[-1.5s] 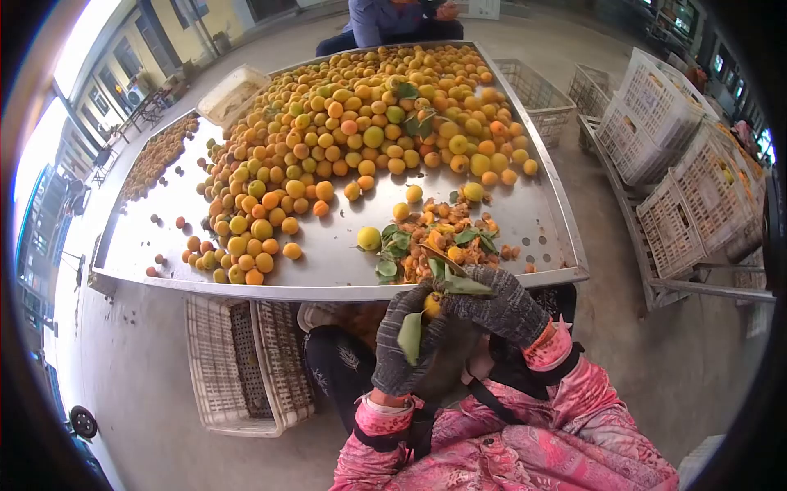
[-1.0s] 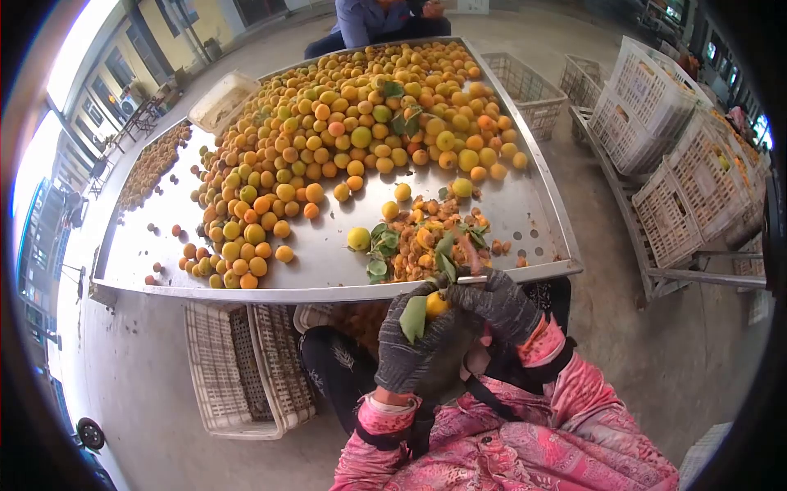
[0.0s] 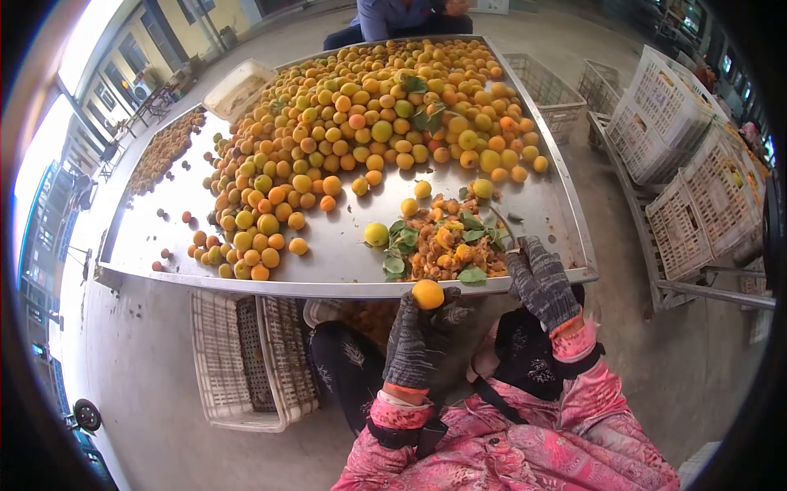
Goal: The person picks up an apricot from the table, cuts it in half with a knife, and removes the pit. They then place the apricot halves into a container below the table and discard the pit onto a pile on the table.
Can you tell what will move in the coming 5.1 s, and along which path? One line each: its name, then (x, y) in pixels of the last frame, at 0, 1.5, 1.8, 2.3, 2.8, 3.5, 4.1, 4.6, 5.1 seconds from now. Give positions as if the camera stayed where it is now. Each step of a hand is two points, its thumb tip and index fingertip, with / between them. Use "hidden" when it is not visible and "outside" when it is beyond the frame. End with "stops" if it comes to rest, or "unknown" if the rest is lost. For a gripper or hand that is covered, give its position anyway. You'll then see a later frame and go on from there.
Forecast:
orange apricot: (427, 295) (428, 310) (428, 312) (433, 326) (437, 327) (440, 323) (435, 310) stops
curved paring knife: (513, 241) (455, 313) (451, 317) (451, 327) (458, 329) (457, 325) (453, 316) (452, 308) (449, 314)
left hand: (407, 296)/(433, 285) (423, 325)/(424, 287) (420, 325)/(424, 288) (429, 340)/(433, 305) (437, 342)/(433, 312) (440, 334)/(438, 309) (429, 318)/(437, 303) (432, 316)/(437, 301) (435, 320)/(429, 303)
right hand: (512, 268)/(520, 246) (466, 348)/(458, 330) (464, 349)/(453, 336) (468, 364)/(451, 348) (462, 366)/(456, 347) (465, 361)/(455, 343) (468, 354)/(456, 335) (462, 352)/(454, 331) (454, 347)/(456, 322)

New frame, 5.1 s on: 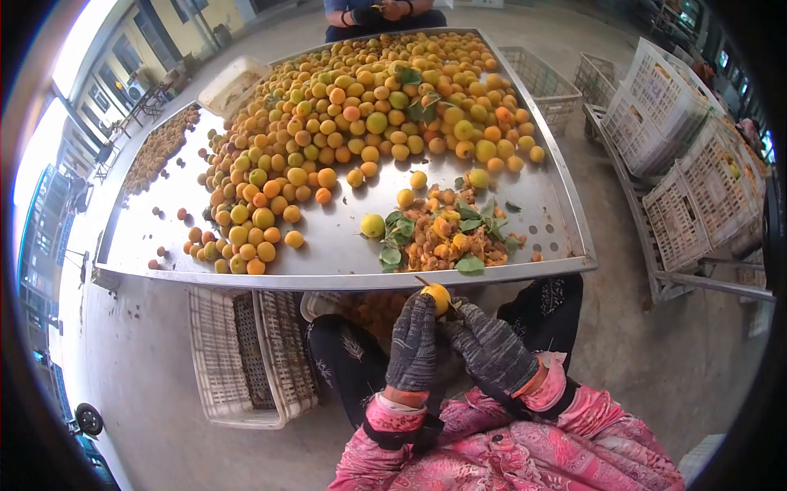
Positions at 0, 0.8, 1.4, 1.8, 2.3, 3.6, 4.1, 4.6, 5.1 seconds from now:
orange apricot: (435, 297) (429, 315) (408, 329) (353, 325) (417, 325) hidden hidden (401, 326) hidden
curved paring knife: (448, 303) (477, 290) (414, 312) (395, 308) (533, 244) (488, 308) (413, 333) (453, 264) (491, 235)
left hand: (433, 309)/(427, 292) (420, 311)/(437, 309) (382, 315)/(403, 311) (337, 316)/(346, 305) (391, 311)/(421, 304) (428, 310)/(444, 302) (402, 307)/(425, 311) (385, 309)/(400, 308) (368, 250)/(356, 239)
right hand: (453, 337)/(455, 311) (459, 333)/(458, 300) (406, 348)/(412, 317) (398, 328)/(396, 305) (492, 256)/(485, 244) (434, 312)/(440, 292) (429, 352)/(418, 322) (440, 286)/(445, 262) (486, 260)/(502, 230)

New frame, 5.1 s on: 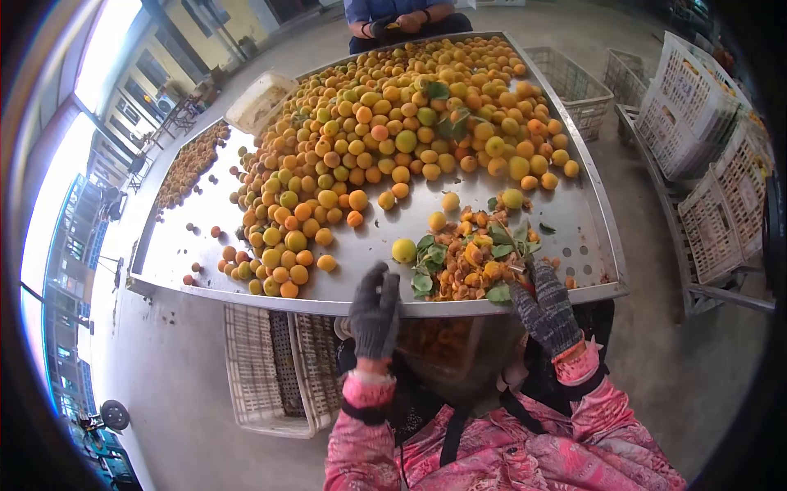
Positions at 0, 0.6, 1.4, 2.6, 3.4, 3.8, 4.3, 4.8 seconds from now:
curved paring knife: (521, 266) (527, 271) (458, 330) (472, 338) (464, 333) (452, 328) (474, 347) (474, 334)
large yellow-green apricot: (403, 250) (396, 241) (436, 329) (451, 341) (459, 348) (452, 344) (446, 343) (455, 339)
left hand: (396, 282)/(385, 269) (400, 245)/(393, 231) (421, 352)/(440, 302) (445, 363)/(450, 324) (456, 365)/(458, 328) (453, 353)/(459, 324) (452, 350)/(458, 321) (462, 347)/(456, 318)
right hand: (515, 292)/(533, 261) (520, 310)/(522, 291) (469, 371)/(462, 352) (472, 386)/(464, 360) (480, 394)/(469, 373) (486, 384)/(469, 363) (490, 384)/(471, 363) (488, 381)/(475, 356)

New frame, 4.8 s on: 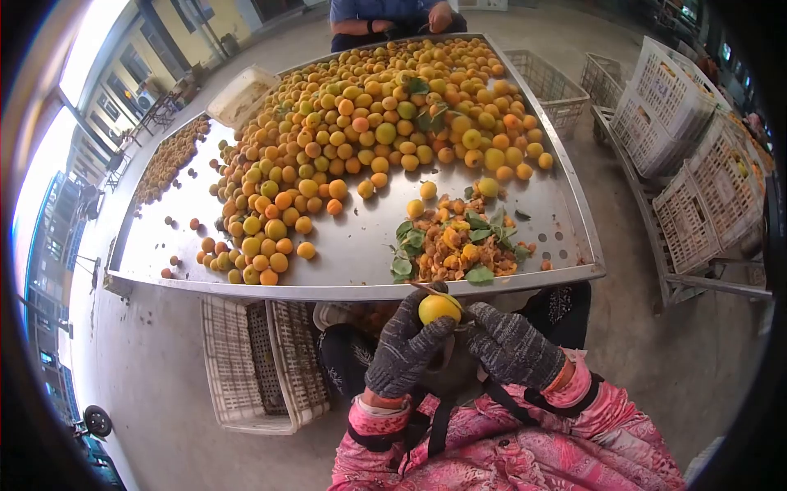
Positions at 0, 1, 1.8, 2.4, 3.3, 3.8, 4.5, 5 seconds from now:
curved paring knife: (457, 307) (463, 304) (460, 313) (452, 314) (456, 328) (457, 332) (463, 315) (457, 310)
left hand: (447, 317)/(439, 291) (451, 314)/(448, 293) (446, 313)/(447, 296) (438, 304)/(440, 291) (407, 315)/(437, 296) (424, 323)/(444, 314) (447, 326)/(440, 298) (450, 320)/(447, 300)
right hand: (474, 355)/(459, 328) (476, 351)/(466, 330) (467, 348)/(465, 322) (466, 362)/(448, 339) (465, 356)/(465, 325) (461, 359)/(464, 335) (478, 352)/(460, 335) (461, 356)/(457, 321)

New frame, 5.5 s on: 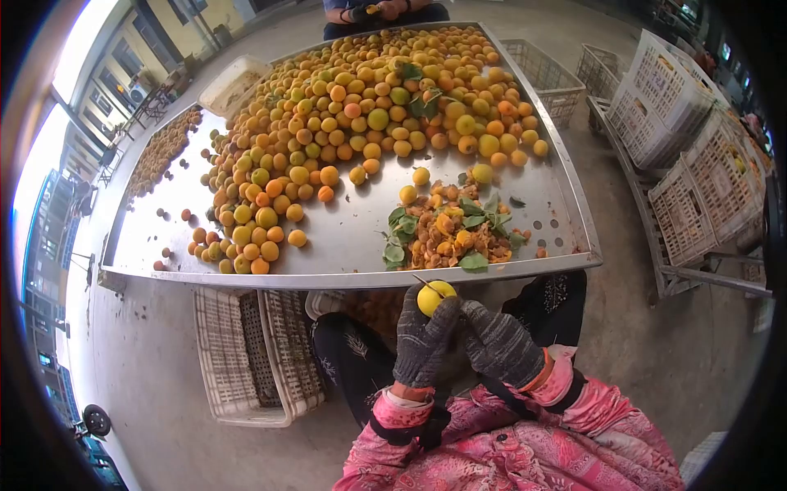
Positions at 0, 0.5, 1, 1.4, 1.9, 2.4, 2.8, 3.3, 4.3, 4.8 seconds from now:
curved paring knife: (448, 301) (455, 304) (446, 299) (449, 310) (442, 278) (445, 302) (457, 296) (444, 295) (444, 311) (456, 304)
left hand: (450, 301)/(441, 287) (455, 310)/(443, 286) (428, 295)/(441, 291) (441, 306)/(438, 285) (434, 291)/(444, 282) (443, 298)/(439, 292) (444, 297)/(440, 278) (439, 298)/(435, 289) (443, 310)/(441, 295) (442, 308)/(432, 283)
right hand: (464, 342)/(456, 310) (470, 343)/(456, 326) (453, 329)/(458, 304) (466, 354)/(449, 334) (458, 320)/(458, 295) (457, 342)/(445, 323) (472, 334)/(462, 316) (451, 341)/(439, 317) (460, 344)/(447, 319) (468, 338)/(457, 324)

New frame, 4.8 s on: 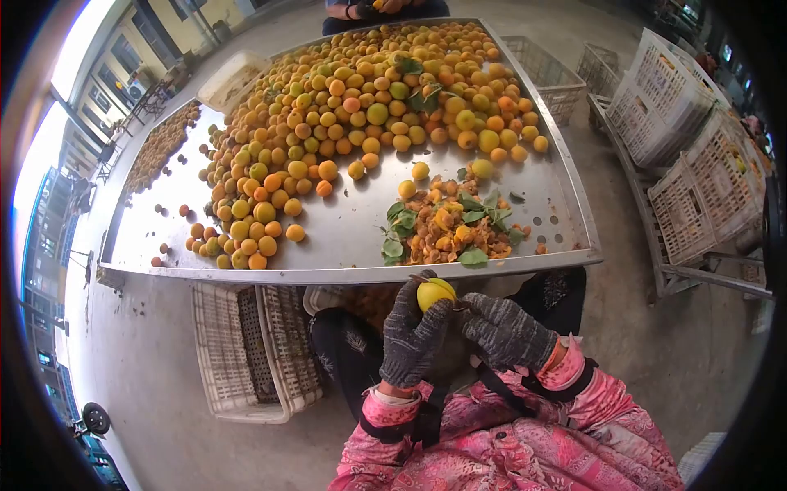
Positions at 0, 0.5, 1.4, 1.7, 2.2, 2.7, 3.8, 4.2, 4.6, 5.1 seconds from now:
curved paring knife: (455, 300) (443, 302) (446, 305) (445, 305) (448, 305) (441, 305) (448, 305) (444, 312) (414, 308) (432, 271)
large yellow-green apricot: (435, 296) (432, 301) (432, 297) (436, 302) (436, 300) (432, 303) (446, 333) (412, 323) (359, 321) (370, 321)
left hand: (441, 303)/(431, 278) (442, 304)/(437, 291) (429, 296)/(439, 291) (436, 304)/(440, 294) (428, 299)/(424, 286) (435, 307)/(429, 290) (441, 329)/(440, 313) (384, 307)/(409, 303) (325, 313)/(351, 299) (335, 310)/(369, 301)
right hand: (468, 335)/(456, 320) (456, 344)/(441, 321) (453, 332)/(451, 309) (459, 349)/(444, 333) (455, 334)/(454, 313) (462, 349)/(443, 330) (444, 355)/(438, 310) (423, 342)/(427, 315) (403, 336)/(402, 310) (417, 295)/(414, 272)

